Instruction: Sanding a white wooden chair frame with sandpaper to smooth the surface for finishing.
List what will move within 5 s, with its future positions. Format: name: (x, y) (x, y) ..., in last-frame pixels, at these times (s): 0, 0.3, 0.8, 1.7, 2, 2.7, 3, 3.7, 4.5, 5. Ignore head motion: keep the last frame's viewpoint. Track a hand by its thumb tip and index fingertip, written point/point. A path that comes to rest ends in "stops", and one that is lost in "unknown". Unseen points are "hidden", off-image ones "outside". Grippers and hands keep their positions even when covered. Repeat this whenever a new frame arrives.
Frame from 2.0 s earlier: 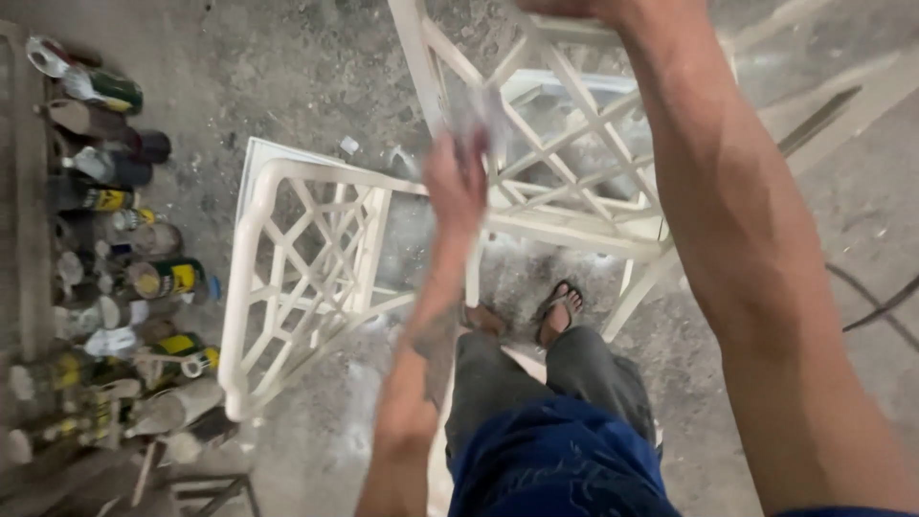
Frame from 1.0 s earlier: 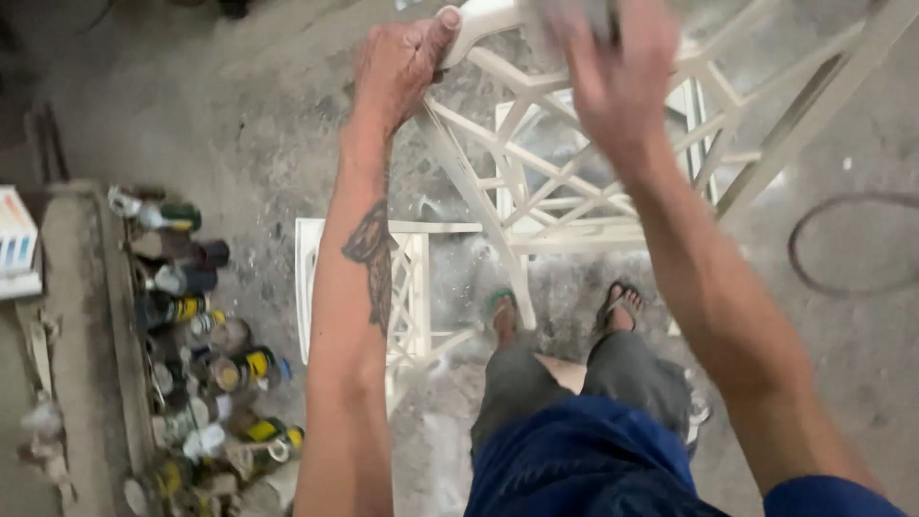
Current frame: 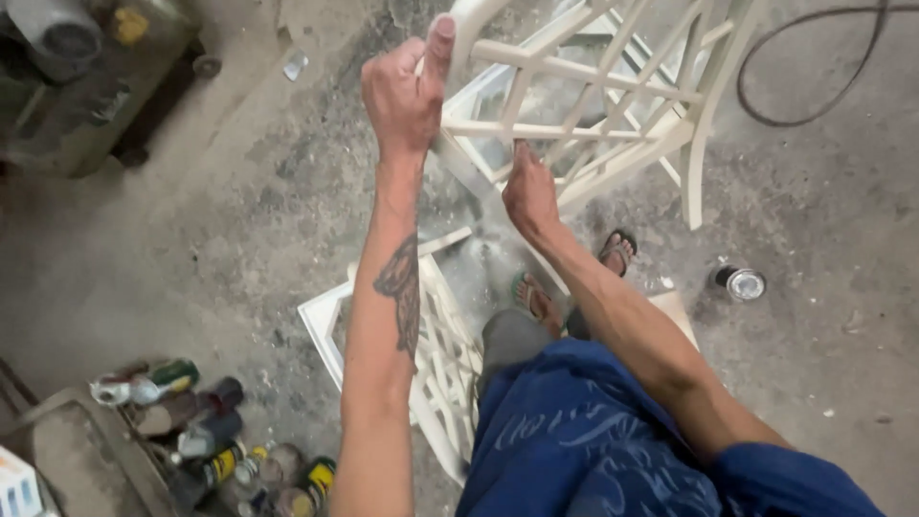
white lattice-back wooden chair: (582, 112) (588, 113) (602, 117) (621, 123) (632, 112) (643, 109) (651, 101) (654, 104) (629, 94) (666, 81)
folded gray sandpaper: (520, 146) (522, 157) (571, 147) (529, 137) (529, 136) (539, 136) (567, 139) (596, 83) (614, 121) (596, 109)
left hand: (445, 49)/(418, 99) (447, 45)/(418, 100) (484, 22)/outside (496, 25)/(466, 54) (502, 31)/(476, 57) (507, 25)/(476, 56) (508, 23)/(478, 55) (503, 35)/(473, 73) (510, 27)/(483, 31) outside/(539, 18)
right hand: (519, 185)/(509, 153) (526, 190)/(513, 152) (575, 186)/(566, 136) (544, 181)/(532, 125) (548, 172)/(526, 127) (554, 177)/(529, 134) (579, 183)/(554, 135) (589, 127)/(587, 71) (631, 121)/(628, 110) (576, 126)/(608, 91)

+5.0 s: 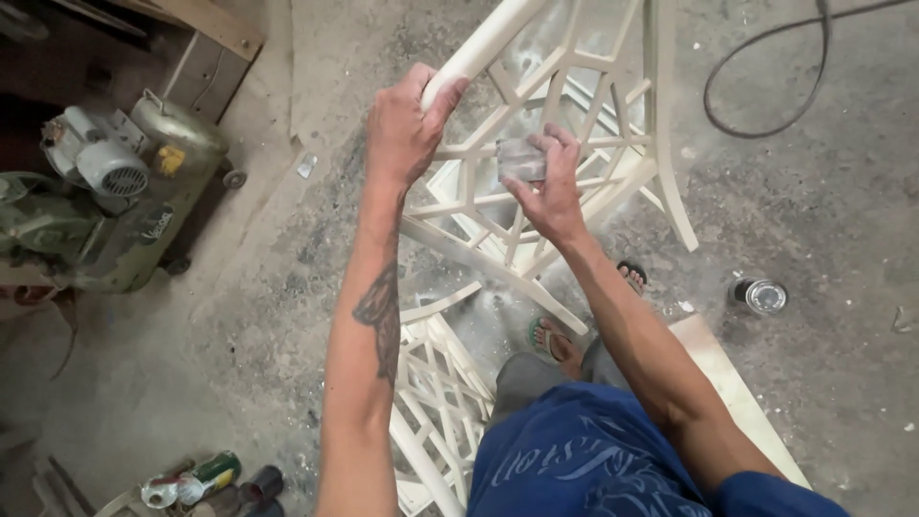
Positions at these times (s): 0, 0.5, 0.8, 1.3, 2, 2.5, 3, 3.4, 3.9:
white lattice-back wooden chair: (553, 132) (541, 139) (535, 136) (532, 140) (547, 128) (554, 130) (538, 140) (536, 143) (527, 150)
folded gray sandpaper: (521, 159) (511, 192) (548, 166) (503, 184) (484, 155) (477, 137) (516, 178) (492, 178) (487, 180)
left hand: (461, 84)/(439, 104) (459, 91)/(445, 104) (458, 89)/(441, 106) (459, 93)/(444, 110) (462, 118)/(456, 114) (455, 118)/(442, 123) (433, 99)/(438, 90) (438, 106)/(439, 93) (434, 107)/(434, 92)
right hand: (507, 176)/(528, 143) (520, 190)/(517, 187) (540, 168)/(547, 169) (496, 191)/(514, 150) (475, 163)/(479, 140) (459, 141)/(471, 151) (511, 168)/(513, 182) (496, 159)/(496, 180) (487, 159)/(500, 184)

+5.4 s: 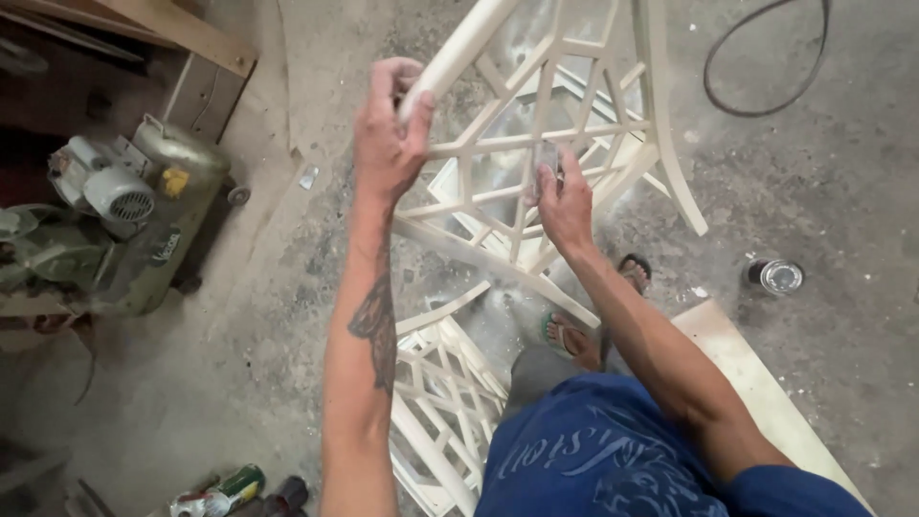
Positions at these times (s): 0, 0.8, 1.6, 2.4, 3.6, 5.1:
white lattice-back wooden chair: (534, 136) (530, 97) (492, 89) (506, 86) (507, 84) (506, 71)
folded gray sandpaper: (546, 164) (537, 143) (511, 116) (543, 149) (502, 106) (533, 100)
left hand: (429, 90)/(420, 74) (439, 83)/(430, 72) outside outside outside outside
right hand: (545, 163)/(551, 150) (543, 142)/(542, 142) (496, 131)/(502, 101) (533, 165)/(542, 139) (495, 107)/(484, 106) (527, 86)/(536, 105)

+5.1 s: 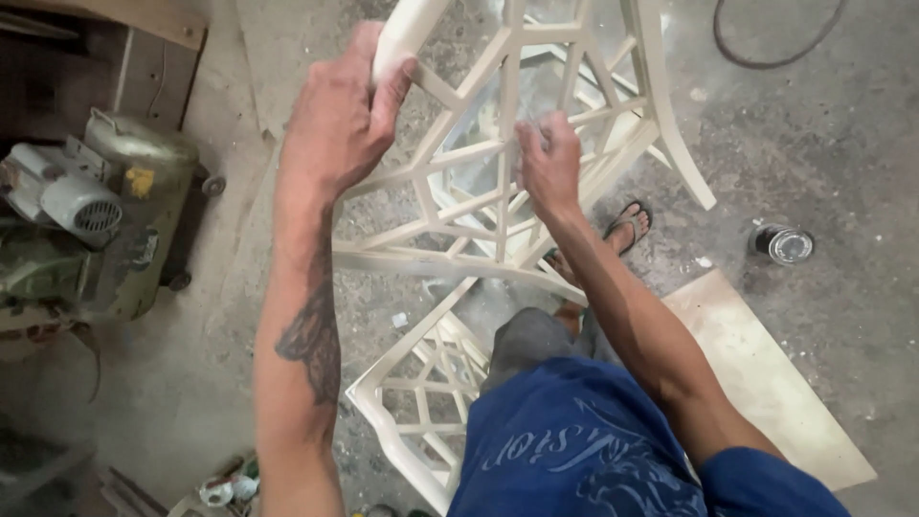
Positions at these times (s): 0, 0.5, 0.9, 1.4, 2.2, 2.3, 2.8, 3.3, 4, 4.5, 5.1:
folded gray sandpaper: (534, 139) (552, 162) (533, 159) (524, 141) (517, 144) (534, 139) (535, 142) (556, 124) (548, 121) (563, 119) (549, 143)
left hand: (410, 64)/(399, 60) (412, 64)/(402, 62) (414, 73)/(406, 69) (403, 65)/(395, 59) (395, 63)/(383, 61) (396, 65)/(385, 62) (394, 67)/(387, 60) (392, 66)/(384, 60) (399, 67)/(388, 62) (396, 77)/(388, 51) (398, 68)/(364, 89)
right hand: (526, 124)/(537, 144) (553, 164)/(555, 183) (527, 142)/(530, 168) (531, 147)/(523, 165) (529, 150)/(520, 170) (537, 148)/(527, 157) (542, 161)/(538, 124) (562, 157)/(543, 119) (561, 155)/(545, 118) (559, 162)/(554, 127) (548, 164)/(531, 125)

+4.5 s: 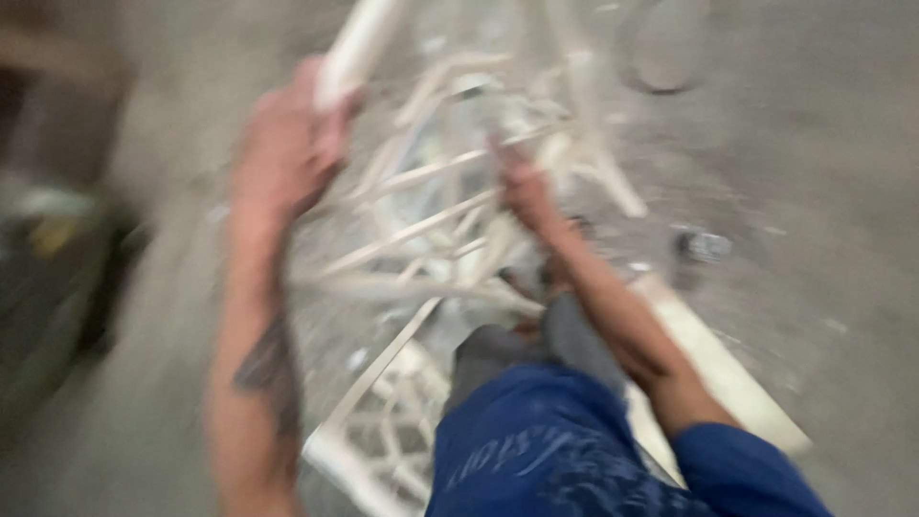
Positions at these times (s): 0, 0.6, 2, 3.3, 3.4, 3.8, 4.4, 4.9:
white lattice-back wooden chair: (459, 161) (462, 175) (502, 130) (438, 179) (430, 183) (421, 180) stops
folded gray sandpaper: (501, 141) (491, 161) (535, 45) (541, 26) (539, 19) outside outside outside
left hand: (344, 104)/(333, 81) (345, 96)/(312, 118) outside/(389, 15) outside/(377, 5) outside/(376, 6) outside/(377, 10) outside/(381, 14) outside/(378, 10)
right hand: (501, 180)/(494, 148) (493, 180)/(473, 146) (543, 53)/(536, 47) (558, 38)/(552, 13) (552, 30)/(541, 10) outside/(524, 4) outside/(531, 19) (520, 2)/(527, 27)

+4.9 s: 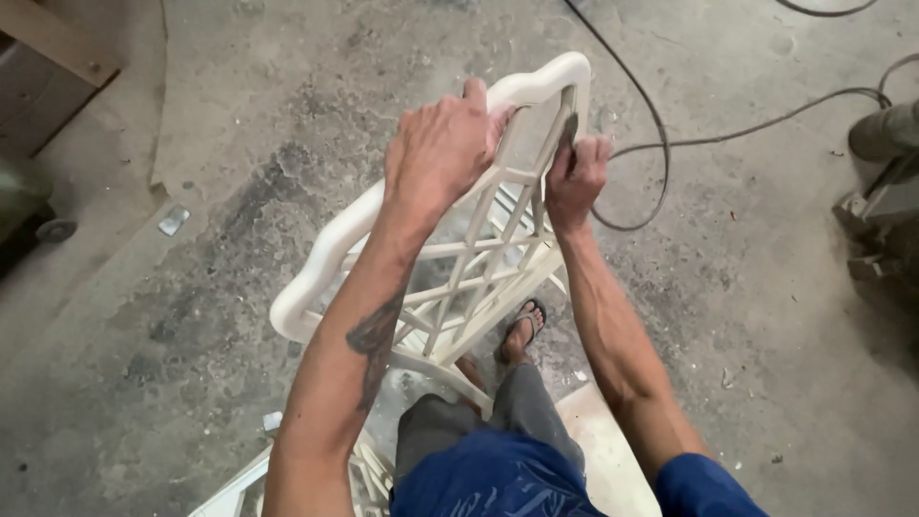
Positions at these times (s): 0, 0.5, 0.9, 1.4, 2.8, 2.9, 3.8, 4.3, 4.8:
white lattice-back wooden chair: (462, 256) (460, 260) (459, 253) (455, 262) (451, 259) (449, 258) (446, 257) (451, 251) (487, 255)
folded gray sandpaper: (569, 132) (576, 123) (569, 143) (573, 184) (576, 144) (571, 147) (597, 143) (577, 159) (564, 132)
left hand: (512, 113)/(476, 120) (515, 122)/(481, 129) (514, 120)/(480, 123) (510, 118)/(476, 120) (504, 122)/(476, 117) (504, 122)/(477, 119) (499, 121)/(473, 121) (506, 118)/(476, 117) (503, 126)/(457, 136)
right hand: (572, 146)/(571, 165) (578, 137)/(577, 164) (575, 154)/(577, 173) (577, 188)/(572, 197) (576, 144)/(571, 150) (575, 146)/(571, 152) (596, 130)/(592, 144) (577, 156)/(576, 162) (564, 136)/(564, 140)

